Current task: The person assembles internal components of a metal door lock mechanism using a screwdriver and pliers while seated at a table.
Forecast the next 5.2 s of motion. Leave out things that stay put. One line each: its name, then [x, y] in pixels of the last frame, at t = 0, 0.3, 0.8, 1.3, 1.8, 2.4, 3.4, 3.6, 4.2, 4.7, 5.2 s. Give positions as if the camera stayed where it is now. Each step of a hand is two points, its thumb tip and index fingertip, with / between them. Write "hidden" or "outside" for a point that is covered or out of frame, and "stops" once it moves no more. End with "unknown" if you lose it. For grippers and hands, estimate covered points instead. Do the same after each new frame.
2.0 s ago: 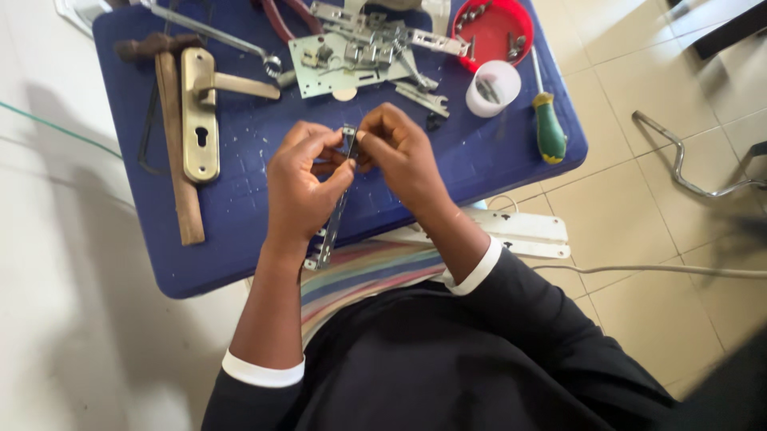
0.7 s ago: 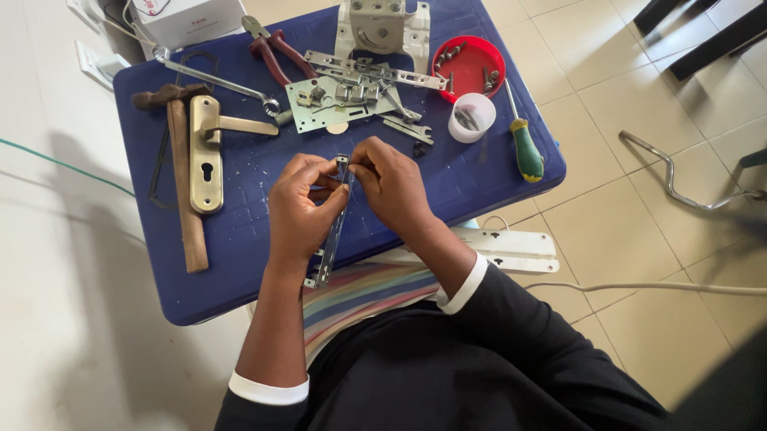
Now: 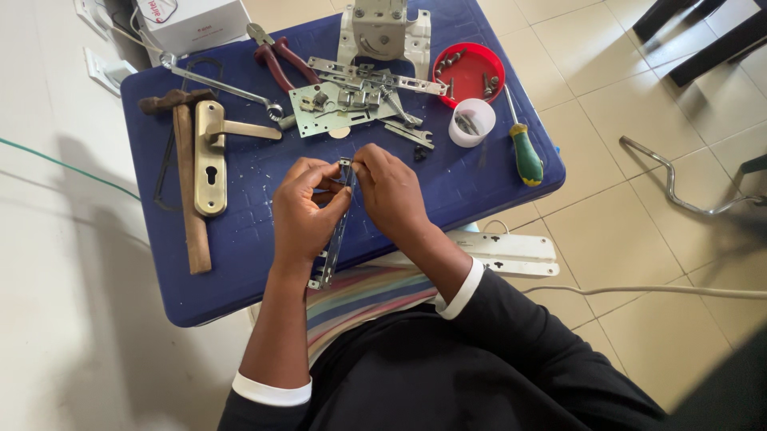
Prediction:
green and yellow screwdriver: [519, 133] [519, 133] [519, 133] [519, 133] [519, 133] [519, 133] [449, 160] [437, 163] [435, 154] [429, 158] [427, 162]
right hand: [355, 162]/[360, 163] [355, 165]/[360, 166] [354, 167]/[360, 164] [355, 169]/[361, 163] [353, 167]/[361, 168] [429, 136]/[438, 131] [469, 183]/[469, 149] [459, 186]/[456, 155] [467, 155]/[456, 148] [458, 161]/[451, 152] [448, 175]/[446, 155]

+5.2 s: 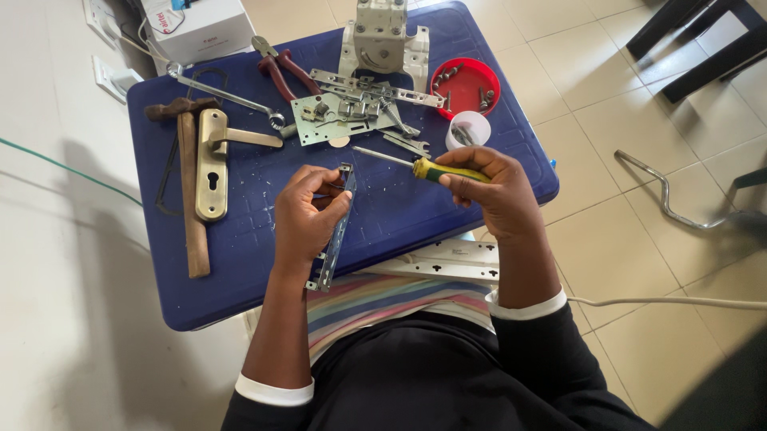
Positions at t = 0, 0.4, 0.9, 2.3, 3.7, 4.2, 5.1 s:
right hand: [444, 181]/[442, 161] [442, 180]/[441, 164] [440, 180]/[439, 163] [439, 197]/[433, 168] [446, 193]/[443, 164] [453, 168]/[449, 154] [451, 174]/[447, 158]

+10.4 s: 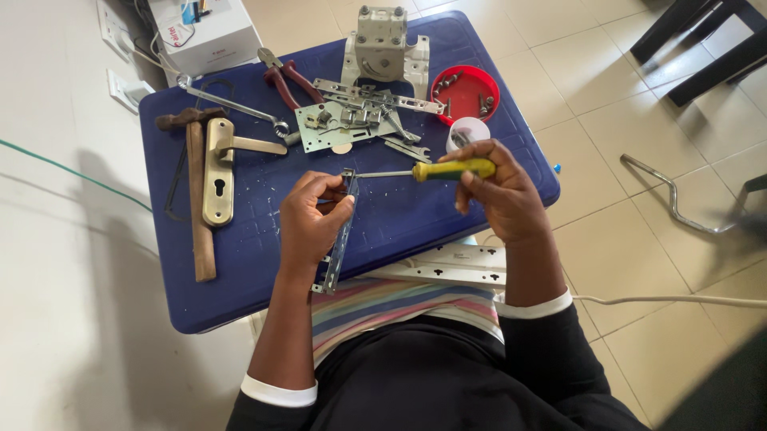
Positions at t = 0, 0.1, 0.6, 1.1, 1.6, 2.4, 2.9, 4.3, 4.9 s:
right hand: [464, 171]/[459, 155] [466, 171]/[461, 153] [463, 176]/[460, 160] [462, 169]/[457, 145] [455, 175]/[454, 152] [454, 189]/[454, 158] [449, 184]/[452, 159] [453, 165]/[457, 162] [461, 152]/[458, 164]

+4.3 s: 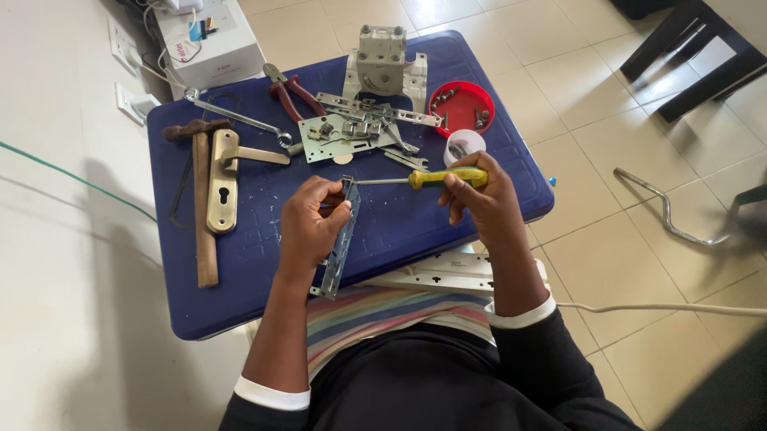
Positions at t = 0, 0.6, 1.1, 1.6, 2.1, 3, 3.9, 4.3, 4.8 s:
green and yellow screwdriver: [419, 180] [419, 179] [420, 180] [418, 179] [416, 180] [416, 181] [415, 179] [418, 180] [522, 131]
right hand: [449, 174]/[452, 171] [457, 161]/[454, 173] [456, 161]/[453, 172] [448, 174]/[451, 170] [445, 176]/[450, 173] [444, 178]/[449, 175] [446, 170]/[447, 175] [449, 172]/[451, 176] [536, 159]/[541, 150]

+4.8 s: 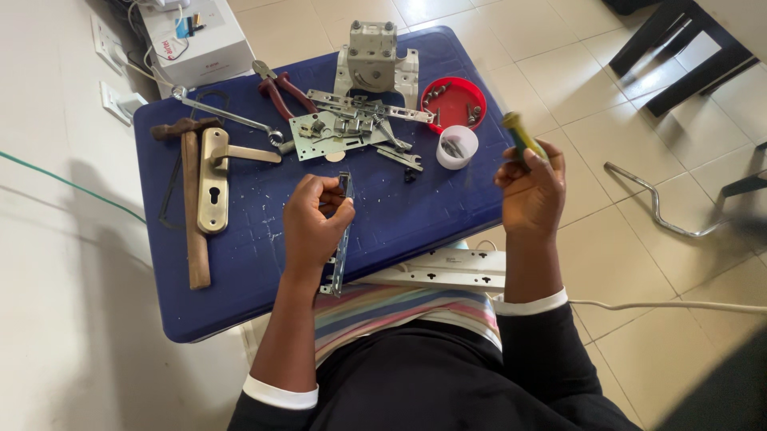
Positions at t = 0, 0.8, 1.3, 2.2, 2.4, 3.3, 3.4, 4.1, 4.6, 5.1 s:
metal mortise lock case: [340, 236] [341, 235] [341, 235] [348, 234] [346, 234] [362, 237] [361, 238] [367, 222] [345, 200] [346, 199]
green and yellow screwdriver: [515, 127] [483, 147] stops
left hand: [349, 200]/[341, 186] [349, 199]/[342, 186] [350, 200]/[344, 184] [353, 183]/[350, 180] [355, 180]/[350, 180] [355, 189]/[354, 168] [353, 189]/[355, 171] [351, 200]/[350, 189] [345, 186]/[335, 188] [349, 193]/[340, 189]
right hand: [530, 154]/[534, 145] [474, 175]/[496, 161] [479, 170]/[502, 149] [347, 248]/[368, 225] [355, 249]/[374, 225] [379, 246]/[383, 227] [379, 248]/[384, 228] [389, 220]/[384, 204] [343, 171]/[355, 172] [348, 173]/[354, 171]

